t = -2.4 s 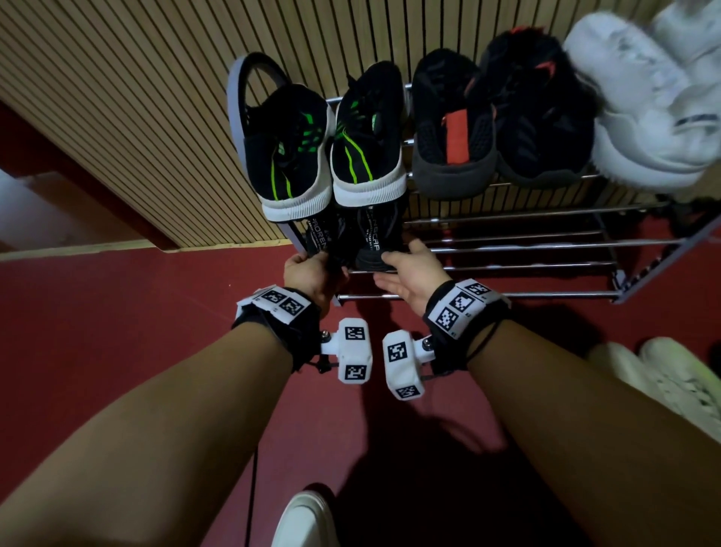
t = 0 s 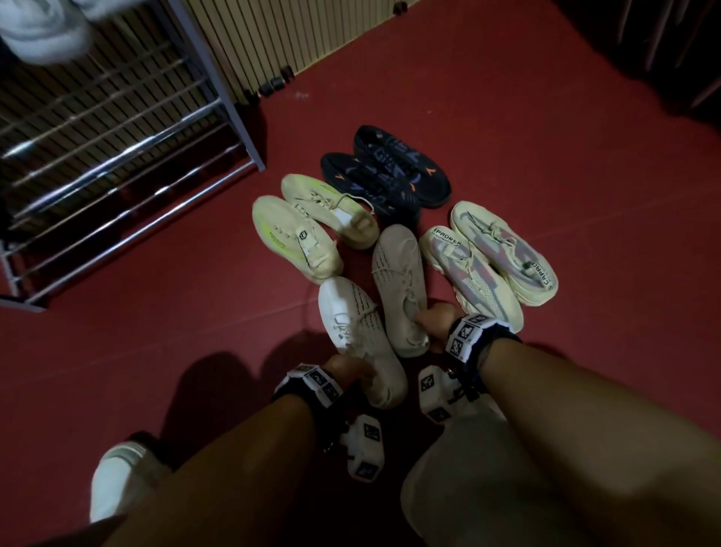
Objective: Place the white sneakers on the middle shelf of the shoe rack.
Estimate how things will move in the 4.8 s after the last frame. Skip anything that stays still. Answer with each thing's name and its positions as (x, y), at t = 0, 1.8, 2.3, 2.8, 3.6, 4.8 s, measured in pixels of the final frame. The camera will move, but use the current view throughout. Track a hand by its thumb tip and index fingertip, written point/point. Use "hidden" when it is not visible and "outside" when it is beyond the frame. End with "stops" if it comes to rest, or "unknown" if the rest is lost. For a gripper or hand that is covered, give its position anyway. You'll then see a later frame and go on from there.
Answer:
white sneaker with green tab: (360, 338) hidden (179, 329) (64, 235) (41, 179) (3, 164)
white sneaker with green tab: (400, 288) (236, 344) (218, 293) (64, 197) (68, 138) (74, 143)
right hand: (412, 315)/(416, 317) (221, 322)/(268, 314) (240, 306)/(264, 289) (121, 214)/(130, 207) (107, 158)/(103, 150) (89, 160)/(112, 139)

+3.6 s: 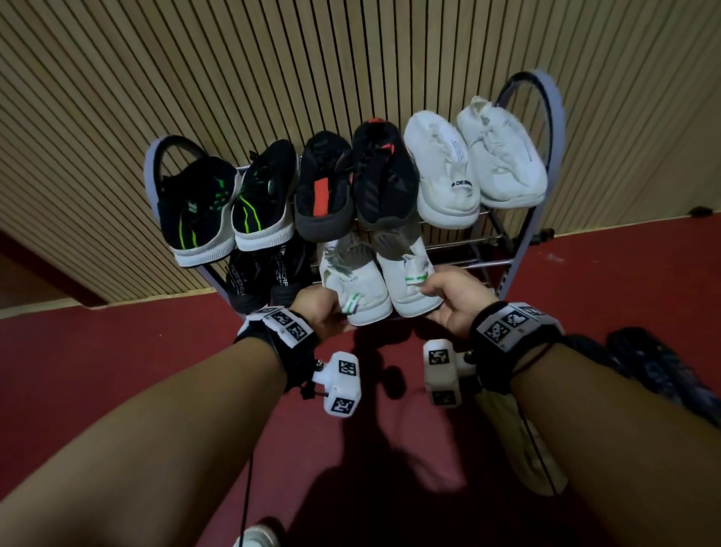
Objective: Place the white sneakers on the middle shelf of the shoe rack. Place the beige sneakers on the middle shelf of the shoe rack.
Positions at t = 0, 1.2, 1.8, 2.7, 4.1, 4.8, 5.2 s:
white sneaker with green tab: (354, 277) (341, 261) stops
white sneaker with green tab: (406, 271) (387, 259) (388, 253) stops
beige sneaker with lime accent: (520, 440) (520, 440) (520, 440) (520, 440) (518, 412) (501, 380) (470, 322)
beige sneaker with lime accent: (560, 390) (560, 390) (560, 390) (560, 390) (566, 408) (563, 375) (549, 317)
left hand: (339, 305)/(342, 297) (356, 284)/(341, 277) (344, 297)/(345, 288) (453, 388)/(457, 387) (528, 467)/(534, 469) (501, 435)/(499, 431) (463, 374)/(455, 365)
right hand: (425, 297)/(416, 282) (391, 277)/(407, 260) (396, 279)/(401, 266) (540, 394)/(552, 391) (588, 461)/(593, 458) (593, 430)/(586, 420) (590, 371)/(578, 367)

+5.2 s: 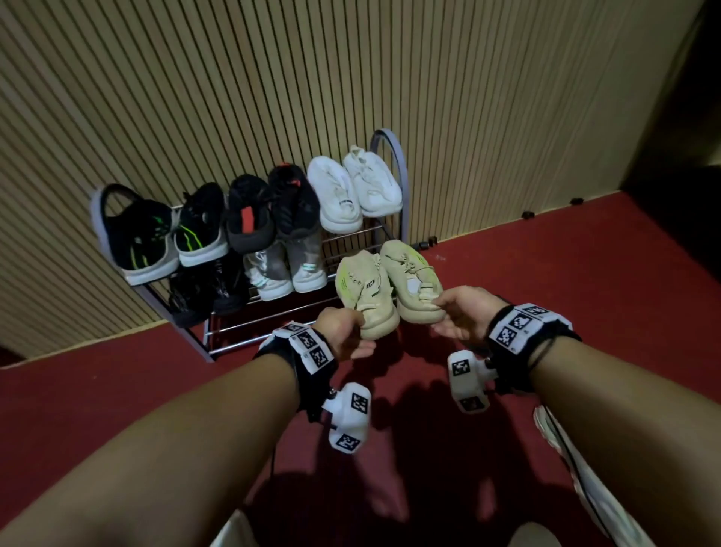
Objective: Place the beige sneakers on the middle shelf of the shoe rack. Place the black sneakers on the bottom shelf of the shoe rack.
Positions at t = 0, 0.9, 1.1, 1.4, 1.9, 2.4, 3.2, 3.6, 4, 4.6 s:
beige sneaker with lime accent: (366, 293) (344, 260) (348, 259) (351, 260) (351, 257) stops
beige sneaker with lime accent: (412, 281) (382, 249) (382, 248) (384, 249) (381, 248) stops
black sneaker with orange chevrons: (479, 335) (479, 335) (479, 335) (479, 335) (479, 335) (479, 335) (479, 335) (479, 335) (479, 335) (476, 349)
black sneaker with orange chevrons: (521, 329) (521, 329) (521, 329) (521, 329) (521, 329) (521, 329) (521, 329) (521, 329) (513, 339) (504, 339)
left hand: (362, 323)/(360, 325) (335, 276)/(338, 276) (340, 271)/(340, 280) (346, 269)/(345, 276) (355, 268)/(345, 271) (353, 285)/(349, 272) (388, 319)/(386, 306) (468, 349)/(467, 341) (505, 379)/(503, 371) (516, 378)/(506, 372)
right hand: (434, 305)/(432, 308) (393, 262)/(389, 264) (390, 259)/(392, 261) (392, 260)/(393, 259) (388, 255)/(395, 251) (388, 267)/(388, 258) (440, 316)/(445, 301) (508, 337)/(510, 329) (565, 362)/(560, 358) (552, 362)/(558, 363)

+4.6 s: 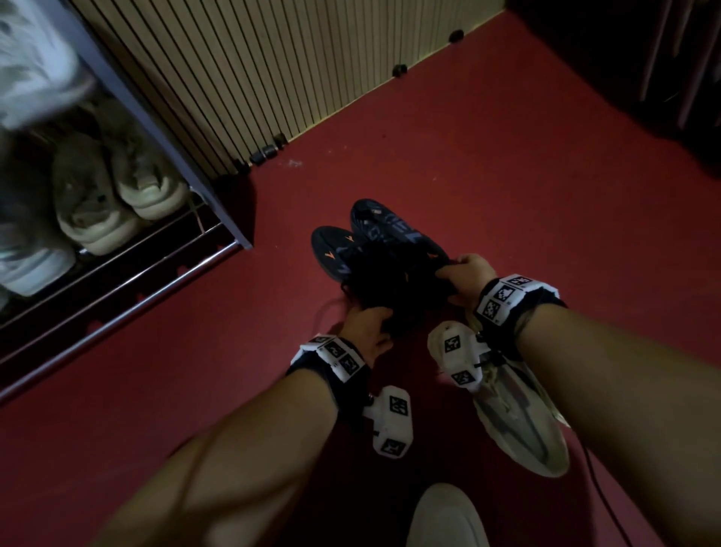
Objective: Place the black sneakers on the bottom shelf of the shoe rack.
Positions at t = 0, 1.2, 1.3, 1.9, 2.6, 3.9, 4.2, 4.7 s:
black sneaker with orange chevrons: (358, 274) (61, 414) (13, 441) outside outside outside outside outside
black sneaker with orange chevrons: (400, 242) (183, 324) (161, 341) (57, 367) (50, 362) (41, 356) stops
left hand: (393, 313)/(385, 303) (48, 453)/(60, 465) (11, 483)/(25, 478) outside outside outside outside outside
right hand: (436, 274)/(443, 273) (171, 388)/(168, 384) (134, 403)/(144, 394) (30, 422)/(19, 426) (23, 405)/(30, 393) (33, 379)/(55, 345) (39, 381)/(64, 350) (9, 385)/(37, 360)

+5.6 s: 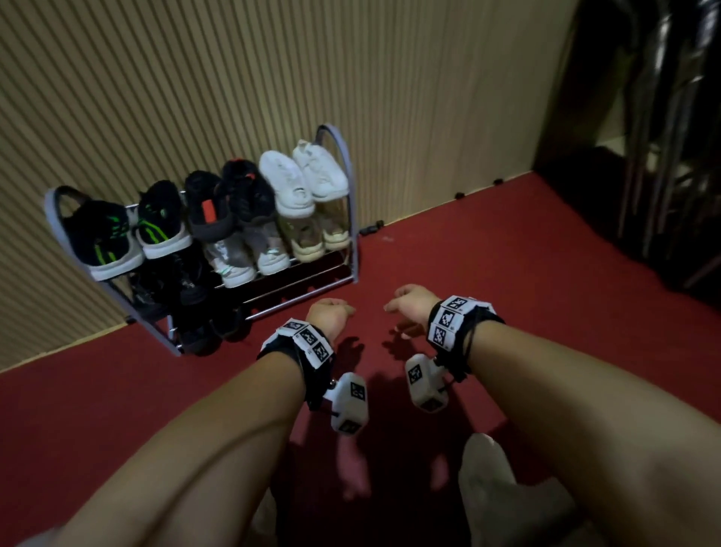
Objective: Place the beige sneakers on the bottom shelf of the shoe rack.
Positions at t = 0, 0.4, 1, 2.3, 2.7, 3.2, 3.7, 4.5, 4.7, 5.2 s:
beige sneaker with pink-gray panels: hidden (534, 382) (525, 381) (436, 326) (316, 314) (275, 308) (266, 304) (260, 305) (258, 299) (257, 292)
beige sneaker with pink-gray panels: hidden hidden (547, 363) (469, 328) (355, 309) (309, 298) (296, 293) (285, 291) stops
left hand: (355, 310)/(350, 306) (454, 323)/(453, 323) (515, 387)/(508, 391) (424, 346)/(425, 340) (317, 342)/(316, 336) (273, 335)/(267, 323) (263, 320)/(258, 312) (260, 313)/(251, 313) (258, 306)/(251, 303) (264, 304)/(254, 301)
right hand: (382, 309)/(389, 298) (507, 319)/(509, 314) (576, 375)/(575, 382) (484, 348)/(481, 349) (373, 324)/(378, 326) (322, 319)/(323, 319) (305, 307)/(306, 305) (293, 298)/(293, 295) (289, 290)/(292, 288) (283, 300)/(288, 297)

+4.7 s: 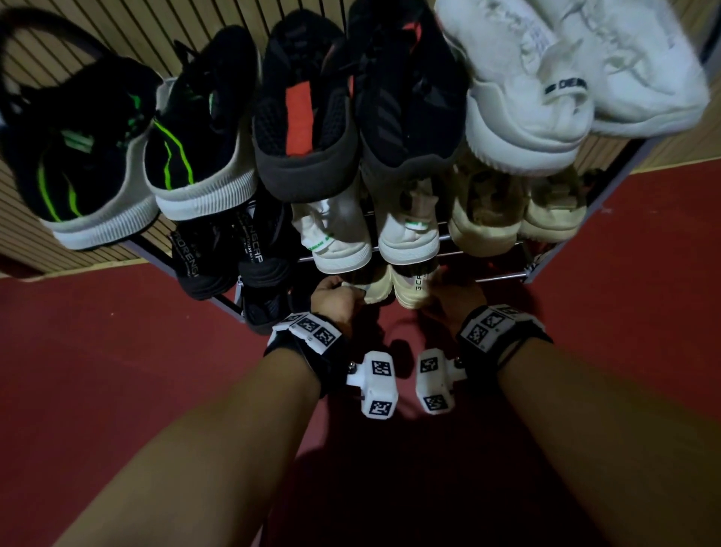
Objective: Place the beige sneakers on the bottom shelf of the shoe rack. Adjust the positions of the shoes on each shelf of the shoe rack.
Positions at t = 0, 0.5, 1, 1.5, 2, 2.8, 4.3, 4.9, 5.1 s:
black sneaker with green stripes: (85, 152) (85, 152) (85, 152) (85, 152) (85, 152) (86, 137) (129, 148) (156, 149) (201, 139)
black sneaker with green stripes: (203, 125) (203, 125) (203, 125) (203, 125) (203, 125) (203, 125) (194, 107) (146, 17) outside
left hand: (368, 295)/(357, 280) (379, 301)/(363, 291) (360, 309)/(349, 294) (329, 322)/(317, 304) (177, 373)/(143, 383) outside (69, 213)/(52, 201) (84, 235)/(77, 197) (138, 215)/(137, 180)
right hand: (423, 281)/(431, 281) (410, 299)/(418, 292) (415, 297)/(419, 290) (403, 311)/(402, 318) (299, 324)/(307, 311) (202, 184)/(214, 149) (182, 163)/(167, 144) (165, 94)/(152, 68) (185, 50)/(159, 5)

